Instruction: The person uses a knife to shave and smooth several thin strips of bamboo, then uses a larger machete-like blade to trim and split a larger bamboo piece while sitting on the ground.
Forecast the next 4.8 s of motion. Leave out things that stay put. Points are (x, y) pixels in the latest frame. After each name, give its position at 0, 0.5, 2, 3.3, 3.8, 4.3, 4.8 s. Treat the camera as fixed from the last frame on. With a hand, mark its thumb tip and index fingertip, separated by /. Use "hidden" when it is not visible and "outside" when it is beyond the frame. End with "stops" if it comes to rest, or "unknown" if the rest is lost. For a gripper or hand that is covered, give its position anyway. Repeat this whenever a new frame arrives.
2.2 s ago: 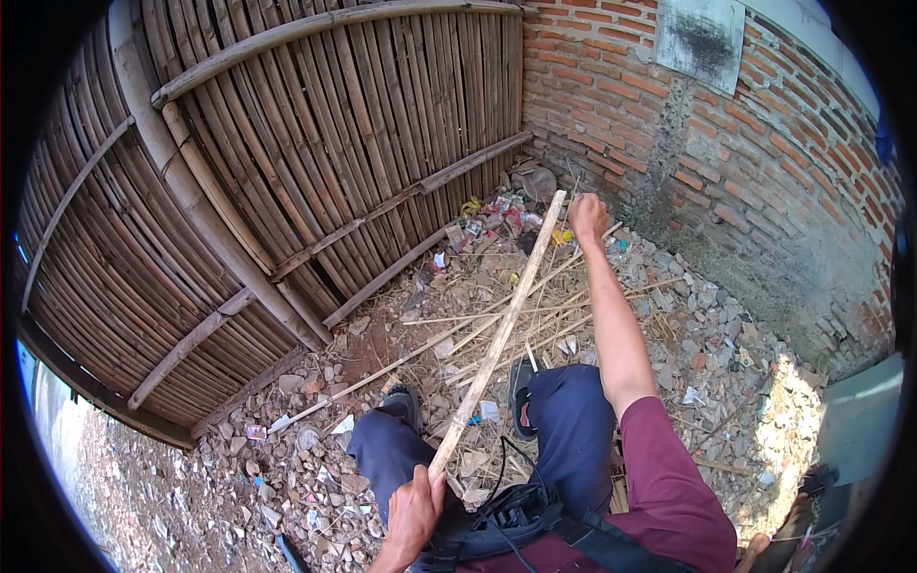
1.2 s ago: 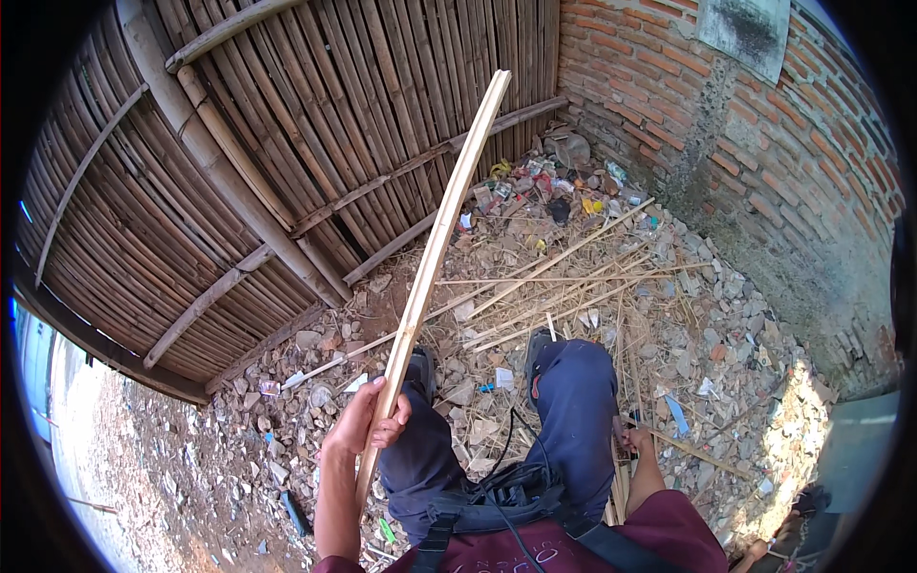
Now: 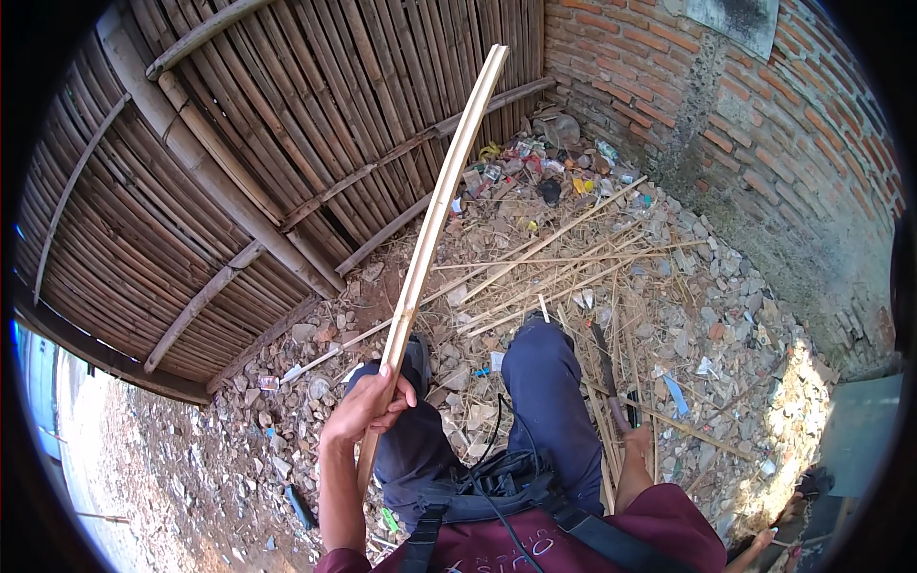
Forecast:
long split bamboo strip: (417, 272) (432, 264) (334, 327) (305, 328) (297, 327) (303, 326) (296, 333)
machete with wooden handle: (608, 375) (607, 366) (736, 261) (521, 288) (501, 280) (466, 291) (395, 304)
left hand: (384, 363)/(411, 404) (404, 358)/(418, 382) (408, 311)/(409, 305) (474, 378)/(483, 348) (298, 396)/(265, 297) (256, 307)/(297, 325) (231, 317)/(272, 336)
right hand: (628, 426)/(642, 426) (605, 415)/(620, 406) (699, 298)/(685, 307) (472, 317)/(472, 307) (464, 309)/(464, 298) (463, 330)/(463, 332) (443, 367)/(458, 366)

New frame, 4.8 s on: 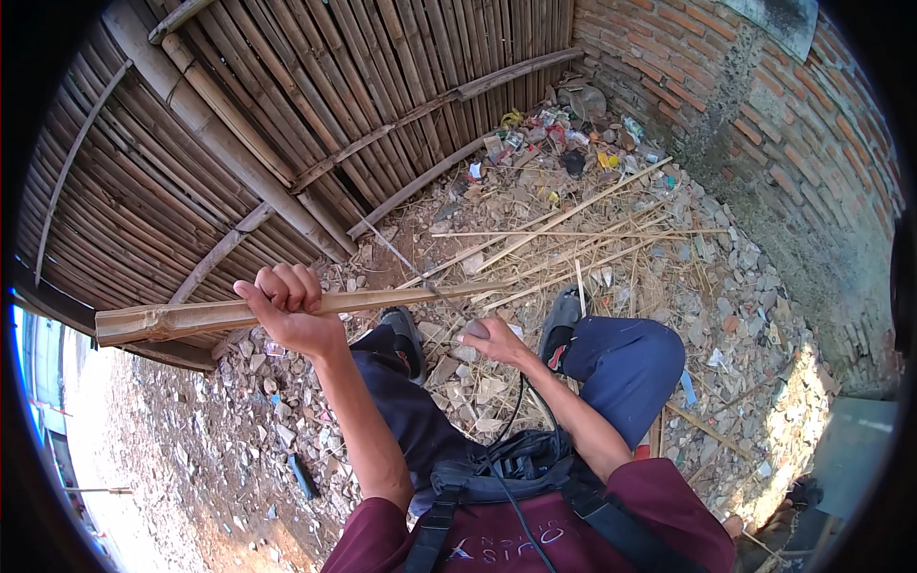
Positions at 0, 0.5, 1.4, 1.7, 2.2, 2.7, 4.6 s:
long split bamboo strip: (308, 305) (312, 314) (316, 309) (318, 306) (325, 307) (321, 316) (323, 328)
machete with wooden handle: (415, 272) (417, 286) (415, 287) (448, 276) (466, 281) (469, 289) (427, 296)
left hand: (235, 287)/(281, 308) (239, 300)/(288, 319) (242, 288)/(284, 314) (247, 280)/(286, 309) (244, 288)/(282, 314) (241, 290)/(276, 318) (243, 320)/(290, 342)
right hand: (462, 340)/(476, 339) (461, 341)/(477, 338) (466, 338)/(476, 334) (484, 331)/(493, 331) (493, 336)/(501, 333) (497, 339)/(509, 342) (476, 340)/(490, 340)

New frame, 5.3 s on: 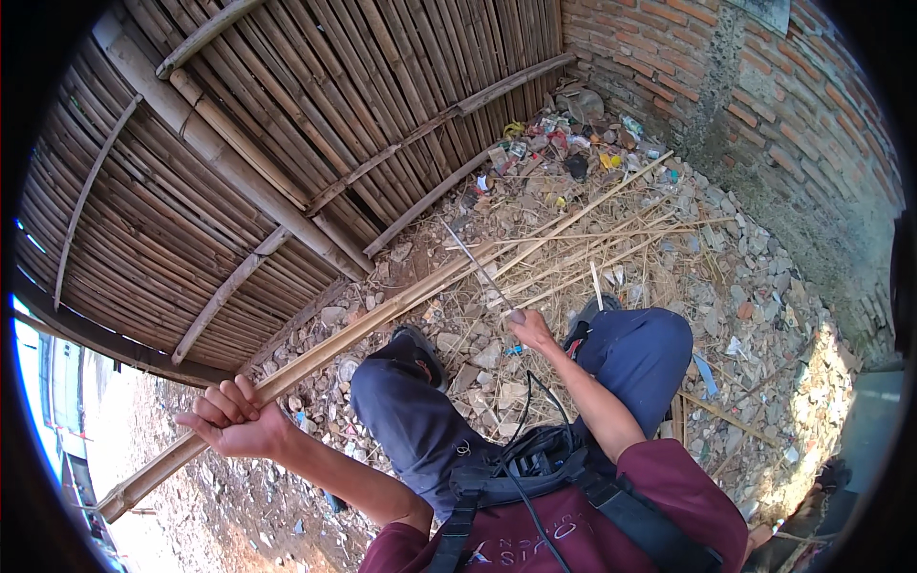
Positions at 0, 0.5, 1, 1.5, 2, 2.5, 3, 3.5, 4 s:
long split bamboo strip: (322, 354) (384, 332) (454, 289) (473, 284) (484, 249) (481, 240) (478, 249) (476, 279) (471, 305)
machete with wooden handle: (483, 272) (524, 207) (585, 133) (567, 140) (474, 161) (429, 260) (425, 236) (463, 183) (471, 187)
left hand: (178, 418)/(225, 429) (221, 424)/(256, 434) (323, 423)/(367, 436) (441, 345)/(410, 317) (467, 294)/(472, 320) (466, 294)/(474, 319) (465, 304)/(468, 331) (462, 329)/(462, 358) (455, 357)/(455, 383)
right hand: (505, 325)/(515, 327) (510, 251)/(502, 266) (544, 183)/(549, 197) (530, 194)/(532, 204) (548, 232)/(547, 218) (515, 285)/(512, 268) (515, 262)/(518, 266) (535, 233)/(542, 240) (537, 240)/(541, 243)

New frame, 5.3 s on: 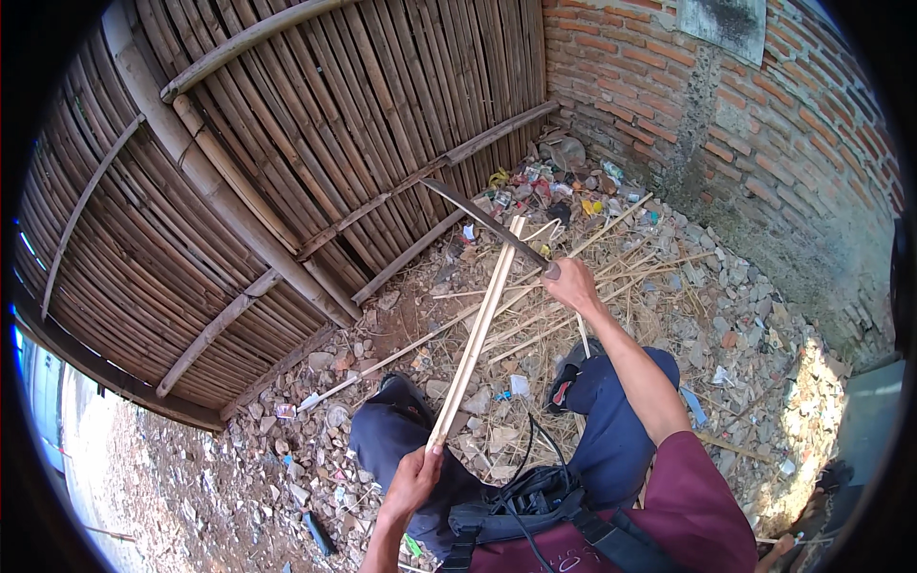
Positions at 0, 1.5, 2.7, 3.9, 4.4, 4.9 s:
long split bamboo strip: (461, 380) (446, 338) (449, 337) (457, 341) (452, 355) (457, 377)
machete with wooden handle: (494, 226) (470, 237) (424, 322) (422, 309) (456, 246) (533, 204)
left hand: (439, 445)/(440, 469) (430, 391)/(448, 408) (439, 384)/(444, 397) (456, 399)/(446, 402) (449, 419)/(439, 424) (444, 442)/(435, 446)
right hand: (547, 275)/(551, 276) (533, 293)/(538, 296) (508, 327)/(512, 328) (506, 331)/(507, 331) (517, 299)/(521, 299) (540, 268)/(545, 276)

